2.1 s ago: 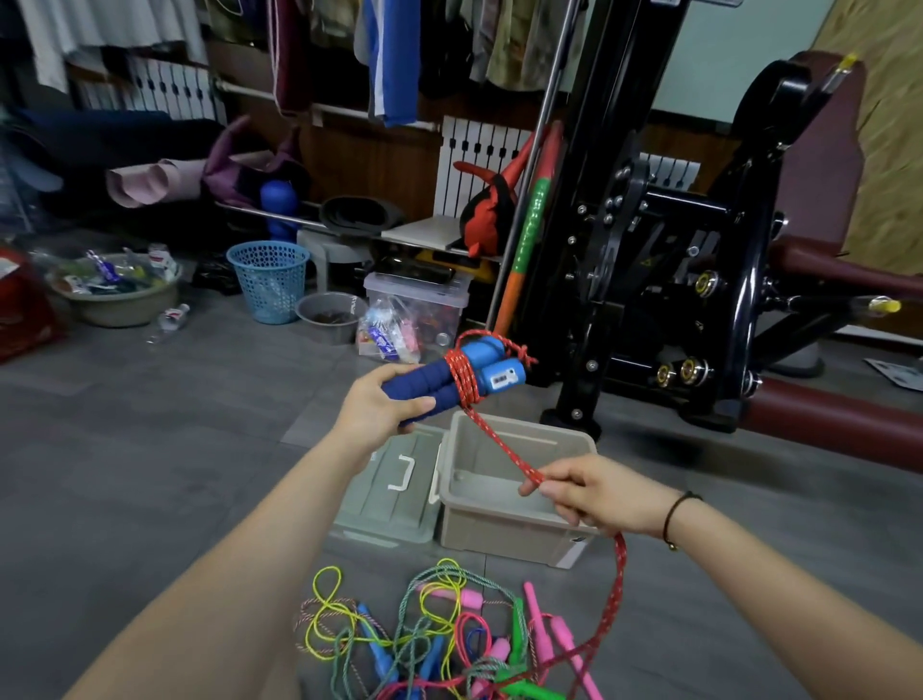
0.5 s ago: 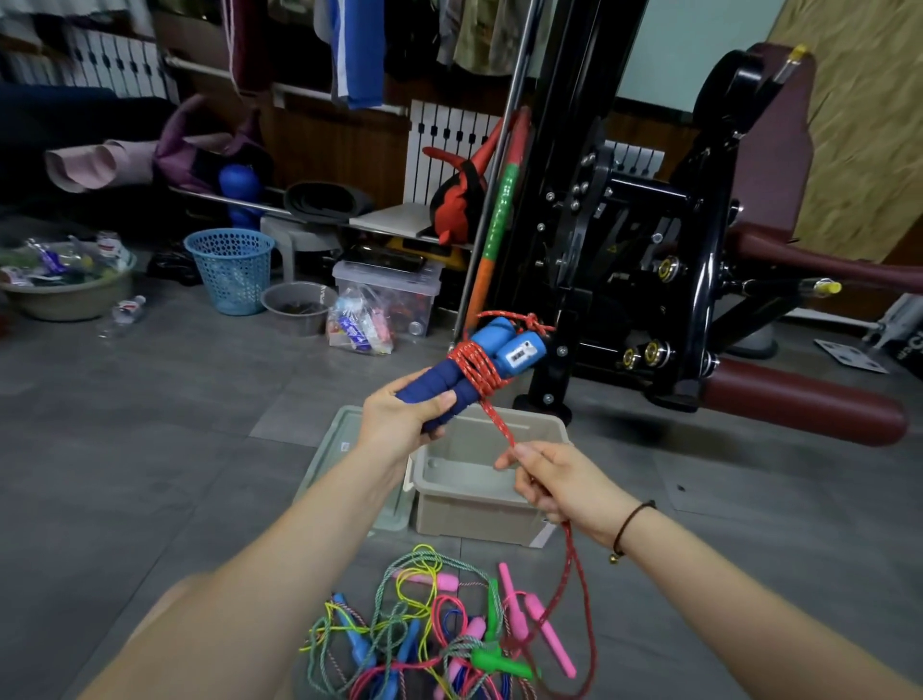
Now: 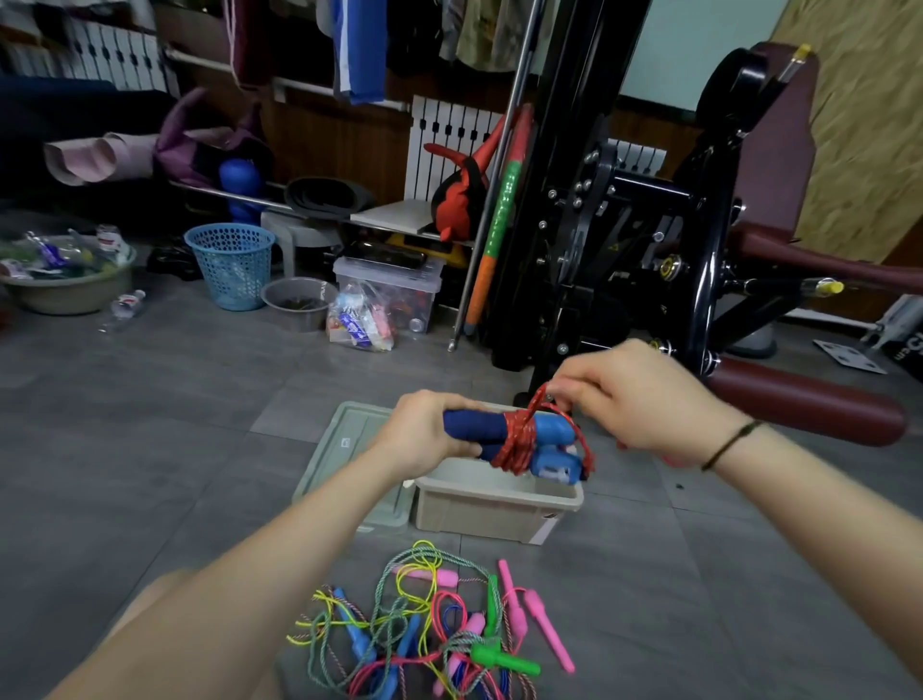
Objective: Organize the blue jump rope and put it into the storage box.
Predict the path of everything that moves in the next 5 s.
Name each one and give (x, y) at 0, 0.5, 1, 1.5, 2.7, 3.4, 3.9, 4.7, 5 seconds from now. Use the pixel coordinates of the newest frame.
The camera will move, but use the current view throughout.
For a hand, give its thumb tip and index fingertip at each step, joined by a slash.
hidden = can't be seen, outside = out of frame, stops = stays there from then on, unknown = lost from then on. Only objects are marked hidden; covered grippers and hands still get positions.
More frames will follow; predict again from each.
blue-handled jump rope with red cord: (515, 440) (517, 450) (426, 316) (465, 379) (499, 492) (479, 369) (493, 420) (508, 427) (492, 435)
left hand: (480, 450)/(487, 412) (474, 468)/(492, 417) (411, 355)/(406, 332) (440, 396)/(430, 364) (453, 495)/(490, 455) (453, 393)/(442, 378) (493, 416)/(472, 397) (481, 397)/(486, 376) (447, 372)/(473, 389)
right hand: (546, 376)/(560, 404) (529, 385)/(551, 409) (520, 406)/(505, 425) (491, 453)/(512, 476) (562, 413)/(541, 421) (518, 445)/(514, 446) (468, 451)/(461, 446) (487, 440)/(487, 389) (466, 451)/(461, 398)

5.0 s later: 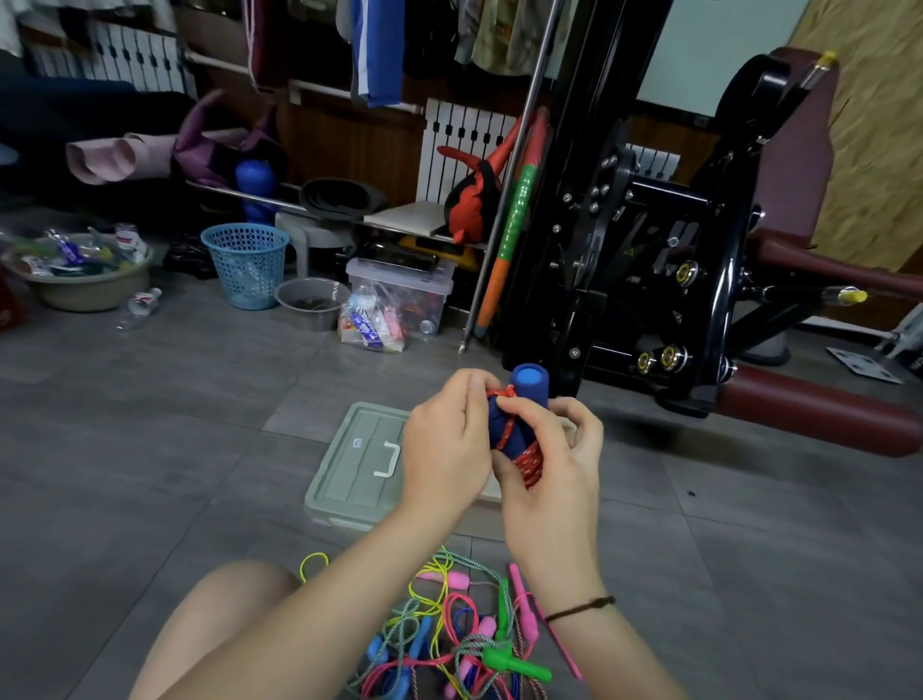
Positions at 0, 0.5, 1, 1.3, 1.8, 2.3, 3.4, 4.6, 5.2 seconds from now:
blue-handled jump rope with red cord: (521, 440) (520, 449) (559, 440) (562, 440) (562, 435) (594, 471) (566, 462) (553, 462) (491, 441)
left hand: (477, 376)/(502, 394) (499, 378)/(507, 383) (513, 415)/(547, 399) (542, 405)/(532, 359) (512, 391)/(503, 367) (546, 423)/(550, 418) (534, 383)/(533, 389) (474, 476)/(470, 462) (466, 456)/(434, 422)
right hand: (493, 456)/(492, 403) (492, 464)/(497, 393) (539, 425)/(576, 351) (539, 461)/(554, 429) (660, 416)/(581, 449) (655, 440)/(626, 473) (618, 460)/(596, 481) (547, 491)/(546, 482) (493, 457)/(488, 447)

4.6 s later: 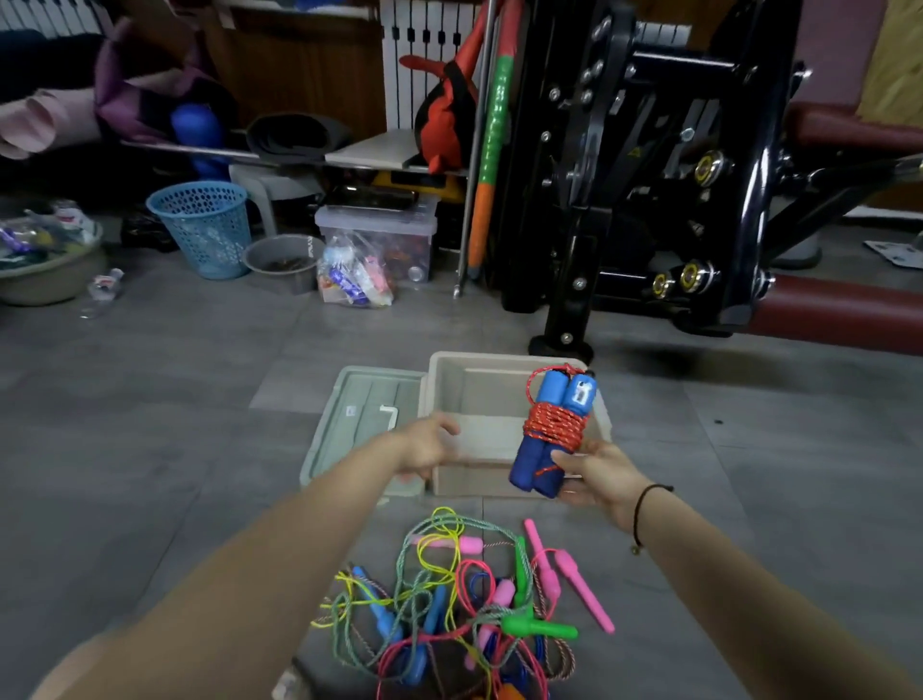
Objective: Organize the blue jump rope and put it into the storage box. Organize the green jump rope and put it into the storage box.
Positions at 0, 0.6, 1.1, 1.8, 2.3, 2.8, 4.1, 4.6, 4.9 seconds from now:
blue-handled jump rope with red cord: (555, 427) (491, 398) (460, 424) (471, 433) stops
green jump rope: (519, 600) (519, 600) (519, 600) (519, 600) (513, 650) (511, 645) (542, 436) (530, 358) (538, 356)
left hand: (462, 451)/(458, 433) (464, 418)/(424, 383) (457, 404)/(440, 382) (412, 478)/(397, 464) (498, 630)/(493, 630) (472, 620)/(481, 616) (538, 495)/(538, 486) (585, 412)/(578, 404) (607, 391)/(624, 393)
right hand: (550, 461)/(549, 452) (494, 414)/(488, 403) (470, 437)/(465, 434) (515, 499)/(499, 484) (541, 641)/(515, 588) (516, 646)/(505, 610) (605, 455)/(561, 450) (593, 345)/(569, 366) (646, 287)/(620, 310)

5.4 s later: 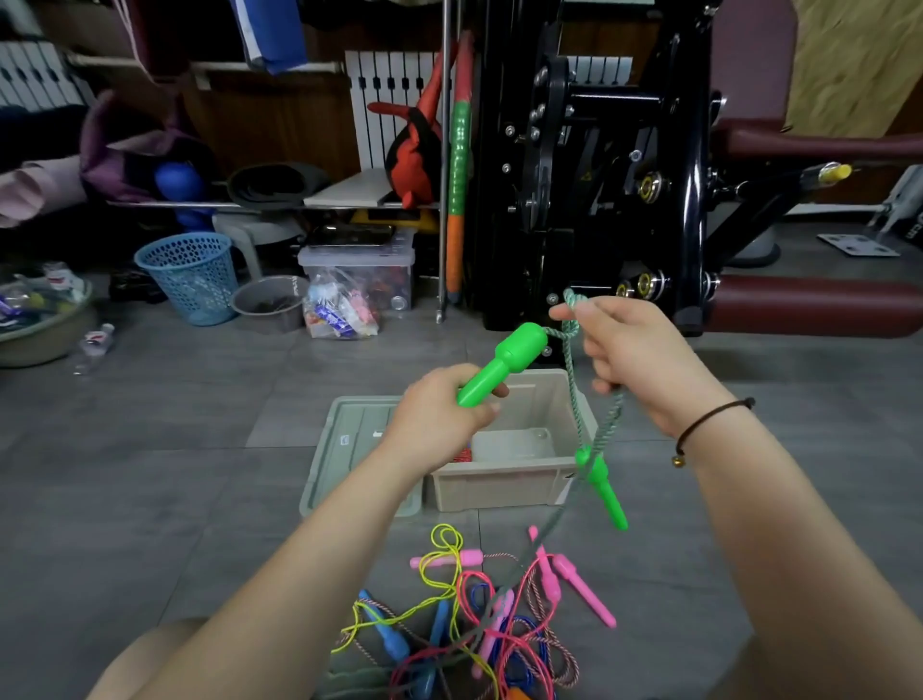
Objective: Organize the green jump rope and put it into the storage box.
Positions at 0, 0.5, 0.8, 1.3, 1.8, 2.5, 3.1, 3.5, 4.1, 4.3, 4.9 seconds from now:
green jump rope: (526, 368) (518, 405) (465, 424) (482, 400) (500, 423) (438, 348) (362, 333) (182, 370) (413, 396) (424, 399) (333, 407)
left hand: (500, 405)/(506, 395) (534, 446)/(541, 441) (493, 383)/(499, 377) (467, 373)/(482, 370) (528, 444)/(525, 451) (455, 341)/(478, 331) (384, 319)/(393, 320) (216, 361)/(224, 358) (446, 395)/(458, 384) (448, 406)/(464, 390) (351, 423)/(325, 425)
right hand: (578, 299)/(549, 313) (605, 266)/(581, 296) (532, 351)/(519, 377) (502, 426)/(502, 411) (493, 418)/(483, 413) (518, 354)/(543, 344) (552, 380)/(552, 357) (622, 389)/(619, 370) (435, 386)/(441, 379) (464, 375)/(457, 375) (600, 326)/(586, 325)

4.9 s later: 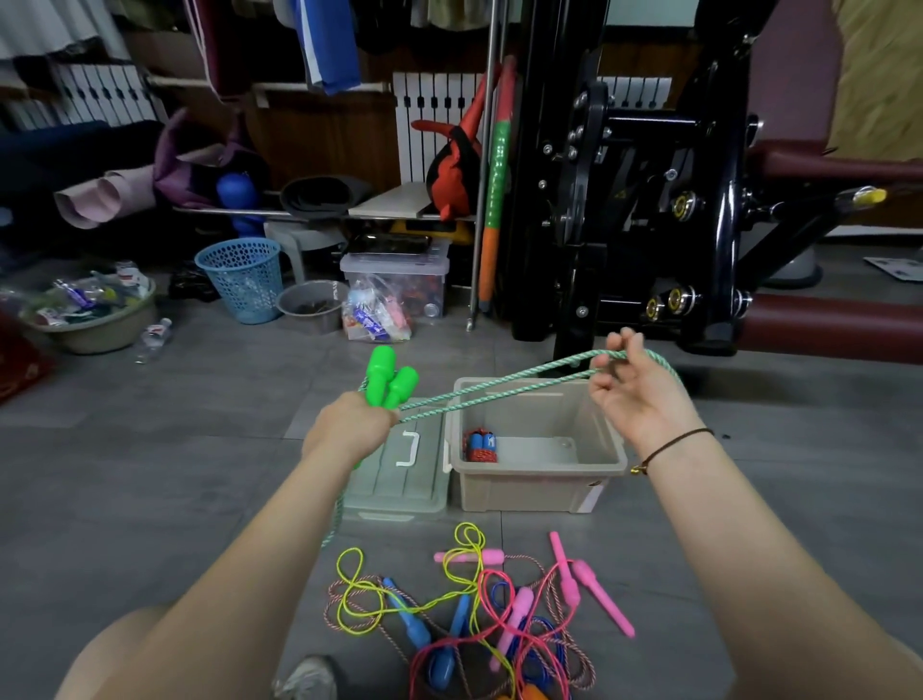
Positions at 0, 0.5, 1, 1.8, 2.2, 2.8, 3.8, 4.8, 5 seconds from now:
green jump rope: (387, 393) (467, 394) (510, 410) (468, 414) (506, 404) (493, 422) (526, 399) (532, 408) (526, 371)
left hand: (396, 412)/(371, 413) (488, 404)/(495, 407) (533, 424)/(535, 430) (490, 427)/(499, 429) (532, 411)/(534, 412) (516, 434)/(517, 441) (507, 402)/(523, 414) (522, 435)/(532, 447) (512, 409)/(532, 417)
right hand: (628, 333)/(615, 332) (525, 377)/(525, 367) (552, 386)/(559, 377) (536, 394)/(534, 398) (530, 385)/(534, 384) (593, 386)/(586, 376) (569, 330)/(559, 353) (575, 327)/(558, 345) (649, 315)/(569, 319)

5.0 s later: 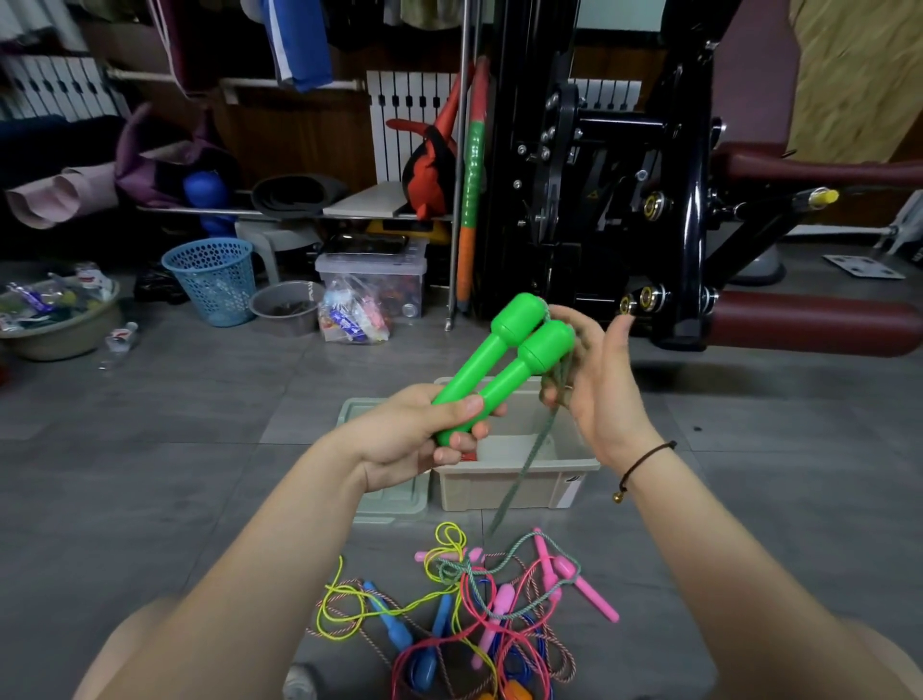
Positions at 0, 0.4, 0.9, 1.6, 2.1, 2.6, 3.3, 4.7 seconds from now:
green jump rope: (499, 369) (489, 383) (528, 483) (470, 371) (514, 469) (515, 413) (459, 370) (505, 425)
left hand: (485, 407)/(506, 415) (471, 416)/(468, 430) (479, 498)/(470, 503) (453, 403)/(452, 410) (481, 483)/(463, 485) (491, 451)/(484, 457) (454, 396)/(457, 405) (493, 462)/(488, 462)
right hand: (617, 312)/(540, 317) (486, 442)/(487, 443) (506, 431)/(542, 447) (481, 428)/(501, 447) (502, 378)/(529, 410) (535, 409)/(548, 428) (498, 414)/(504, 403) (536, 441)/(540, 440)

